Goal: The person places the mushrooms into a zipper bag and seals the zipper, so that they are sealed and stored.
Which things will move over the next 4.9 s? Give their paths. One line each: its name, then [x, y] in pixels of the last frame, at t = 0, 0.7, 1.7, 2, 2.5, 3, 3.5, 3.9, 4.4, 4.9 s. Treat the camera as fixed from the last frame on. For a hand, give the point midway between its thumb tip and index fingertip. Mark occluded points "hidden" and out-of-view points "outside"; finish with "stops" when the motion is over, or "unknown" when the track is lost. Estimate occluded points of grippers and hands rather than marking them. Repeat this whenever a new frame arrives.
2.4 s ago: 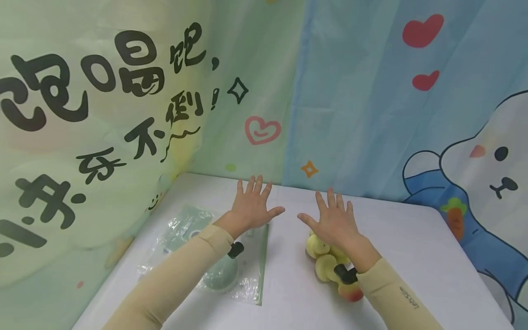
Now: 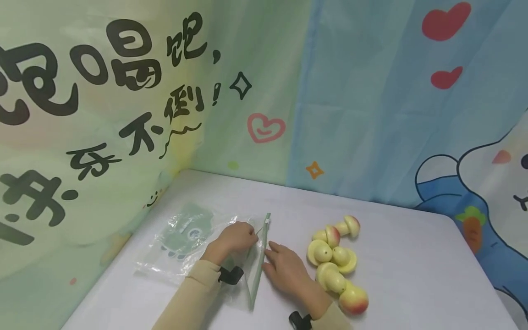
clear zipper bag with green dinosaur print: [206, 252] [216, 246] [219, 241] [218, 240] stops
yellow toy mushroom with reddish cap: [319, 252] [319, 252] [319, 252] [319, 252] [318, 251] [318, 250] [314, 250] [290, 240] [272, 233] [268, 240]
left hand: [260, 238] [265, 231] [265, 224] [269, 224] [269, 223] [270, 223] [269, 222] [270, 222] [268, 222] [273, 222]
right hand: [271, 253] [281, 248] [284, 249] [281, 246] [294, 231] [326, 239] [321, 246] [298, 234] [281, 230] [273, 237]

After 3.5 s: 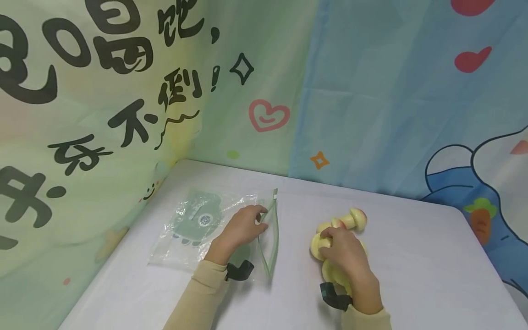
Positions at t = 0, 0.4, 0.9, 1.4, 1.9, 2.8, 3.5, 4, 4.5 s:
yellow toy mushroom with reddish cap: [321, 246] [296, 236] [277, 229] [272, 235] [271, 237] [267, 234] stops
right hand: [327, 241] [304, 229] [286, 225] [277, 232] [276, 232] [290, 228] [332, 236] [345, 266] [337, 260]

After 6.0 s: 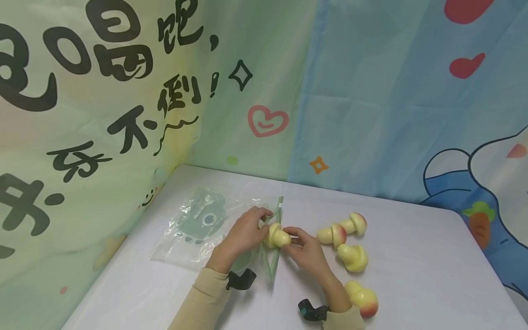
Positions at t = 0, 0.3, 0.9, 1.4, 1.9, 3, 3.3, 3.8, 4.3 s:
yellow toy mushroom with reddish cap: [277, 237] [274, 240] [269, 244] stops
yellow toy mushroom with reddish cap: [352, 257] [352, 257] [352, 257] [352, 257] hidden [352, 258] [349, 257] [345, 254] [316, 242]
right hand: [289, 236] [282, 238] [275, 241] [285, 236] [327, 226] [363, 249] [357, 251] [351, 248] [325, 238]

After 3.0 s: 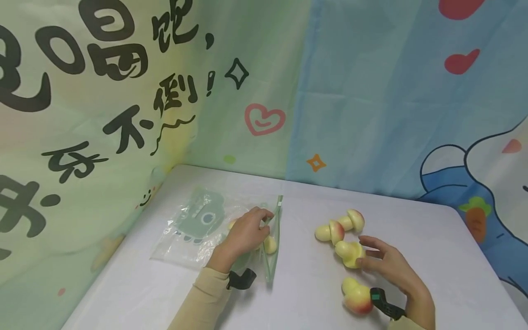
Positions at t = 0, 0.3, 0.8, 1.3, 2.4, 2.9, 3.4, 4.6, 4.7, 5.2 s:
yellow toy mushroom with reddish cap: [350, 254] [346, 253] [343, 250] [314, 239] [279, 239] [275, 241] [273, 241] stops
yellow toy mushroom with reddish cap: [356, 296] [356, 296] [356, 296] [356, 296] [356, 296] [356, 296] [356, 296] [292, 269] [292, 270] [301, 249]
right hand: [360, 245] [354, 248] [349, 245] [323, 235] [286, 235] [279, 237] [278, 236] [297, 265] [298, 265] [307, 243]

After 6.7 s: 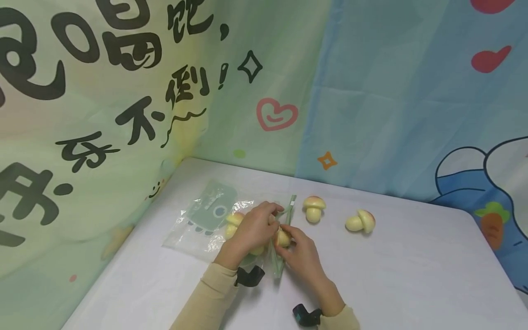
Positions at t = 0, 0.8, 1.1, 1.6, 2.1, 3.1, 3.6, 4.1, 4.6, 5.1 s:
yellow toy mushroom with reddish cap: [283, 237] [276, 241] [270, 242] stops
yellow toy mushroom with reddish cap: [361, 222] [361, 222] [361, 222] [360, 222] [360, 222] [351, 226] [335, 224] [307, 226] [291, 235] [286, 232]
right hand: [285, 234] [282, 236] [314, 223] [363, 218] [365, 216] [358, 220] [341, 220] [314, 222] [299, 230] [293, 229]

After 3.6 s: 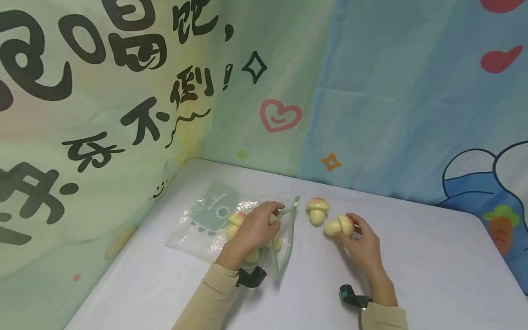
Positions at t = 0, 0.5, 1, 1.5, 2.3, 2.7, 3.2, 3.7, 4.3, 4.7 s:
yellow toy mushroom with reddish cap: [339, 226] [311, 228] [294, 236] [289, 234] [280, 242] stops
right hand: [345, 222] [318, 224] [302, 232] [296, 230] [282, 237] [286, 236] [311, 224] [332, 217] [320, 206] [318, 213]

